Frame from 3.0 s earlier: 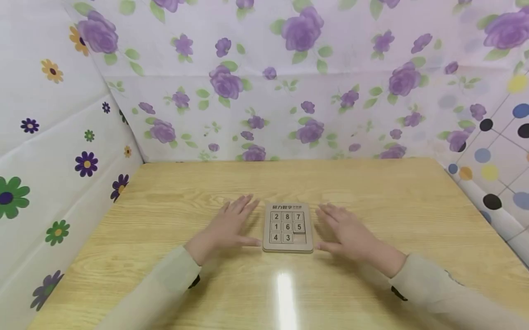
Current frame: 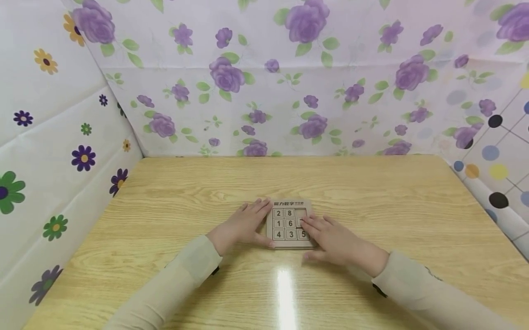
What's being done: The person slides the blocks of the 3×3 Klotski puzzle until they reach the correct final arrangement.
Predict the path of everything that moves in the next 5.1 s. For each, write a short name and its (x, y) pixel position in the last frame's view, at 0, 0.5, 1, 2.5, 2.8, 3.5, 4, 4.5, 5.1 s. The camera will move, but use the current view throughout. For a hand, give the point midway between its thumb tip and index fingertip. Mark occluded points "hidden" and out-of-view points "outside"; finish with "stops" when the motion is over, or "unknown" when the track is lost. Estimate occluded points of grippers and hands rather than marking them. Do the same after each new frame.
wooden number 1 tile: (279, 224) (279, 224) (279, 224) (279, 224) (279, 224) (279, 224) (280, 223) (279, 218) (279, 213)
wooden number 2 tile: (279, 214) (279, 214) (279, 214) hidden (283, 213) (290, 213) stops
wooden number 8 tile: (289, 214) (289, 214) (291, 213) hidden hidden hidden (301, 212) stops
right hand: (298, 236) (297, 234) (285, 226) unknown

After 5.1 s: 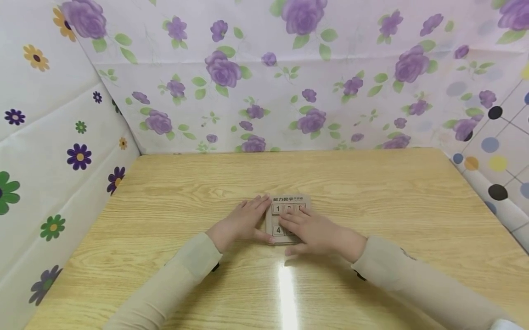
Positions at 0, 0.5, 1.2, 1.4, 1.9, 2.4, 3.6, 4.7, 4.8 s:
wooden number 3 tile: hidden hidden hidden hidden (290, 230) hidden (279, 230) stops
wooden number 4 tile: (279, 230) (279, 228) (278, 220) stops
right hand: (278, 234) (277, 241) (279, 233) (283, 237) (286, 244) unknown

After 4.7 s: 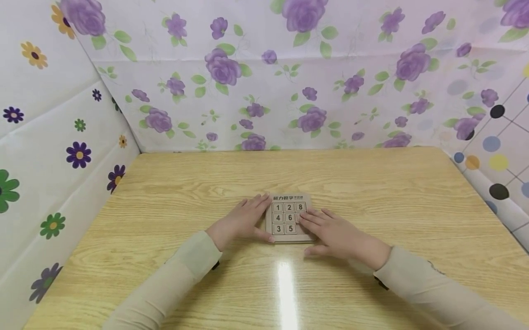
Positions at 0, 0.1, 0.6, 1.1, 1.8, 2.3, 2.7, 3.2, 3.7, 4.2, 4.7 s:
wooden number 7 tile: (301, 217) (301, 219) (302, 228) (303, 228) (303, 228) (303, 228) (303, 228) (303, 228) (303, 228) (303, 228) hidden
wooden number 8 tile: (300, 207) (300, 207) (300, 207) (300, 207) (301, 211) (302, 218) stops

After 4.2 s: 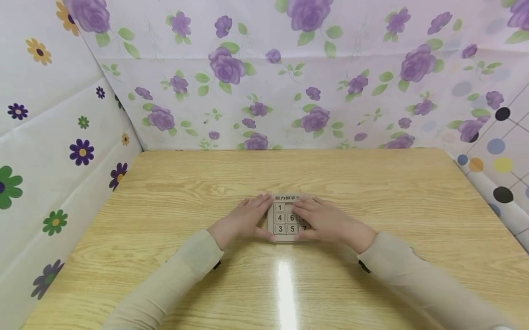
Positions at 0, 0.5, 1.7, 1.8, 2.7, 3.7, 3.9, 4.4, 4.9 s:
wooden number 1 tile: (280, 208) (280, 208) (291, 207) stops
wooden number 4 tile: (280, 218) (280, 218) (280, 218) (280, 216) (280, 207) stops
wooden number 6 tile: (292, 218) (292, 218) (292, 218) (292, 218) (292, 218) (280, 219) stops
right hand: (289, 219) (279, 220) (279, 231) (279, 229) (284, 224) (276, 232) (277, 233) (288, 242) (287, 233)

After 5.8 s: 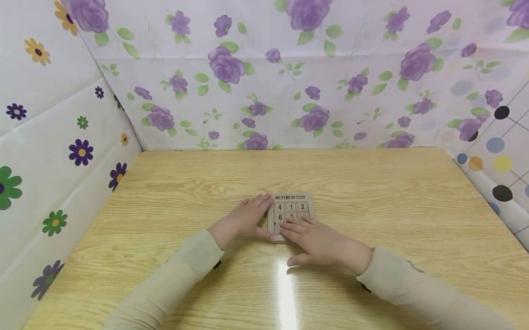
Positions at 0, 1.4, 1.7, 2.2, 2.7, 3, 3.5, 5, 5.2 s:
wooden number 3 tile: (283, 228) hidden hidden hidden (292, 219) stops
wooden number 5 tile: (292, 216) (292, 216) (292, 216) (292, 216) (290, 217) (282, 217) stops
right hand: (280, 243) (280, 235) (279, 243) (287, 237) (287, 232) (281, 233) (285, 234) (304, 235) (305, 239)

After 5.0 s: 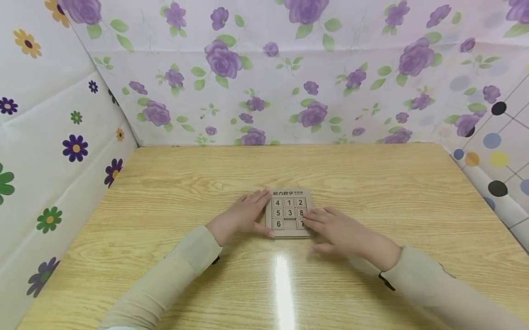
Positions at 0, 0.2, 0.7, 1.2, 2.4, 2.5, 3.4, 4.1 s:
wooden number 7 tile: (303, 224) (303, 224) (293, 225) stops
wooden number 8 tile: (302, 213) (302, 213) (302, 213) (301, 213) (302, 223) stops
right hand: (302, 231) (303, 235) (291, 238) (296, 228) (302, 238) (301, 237) (294, 228) (292, 226)

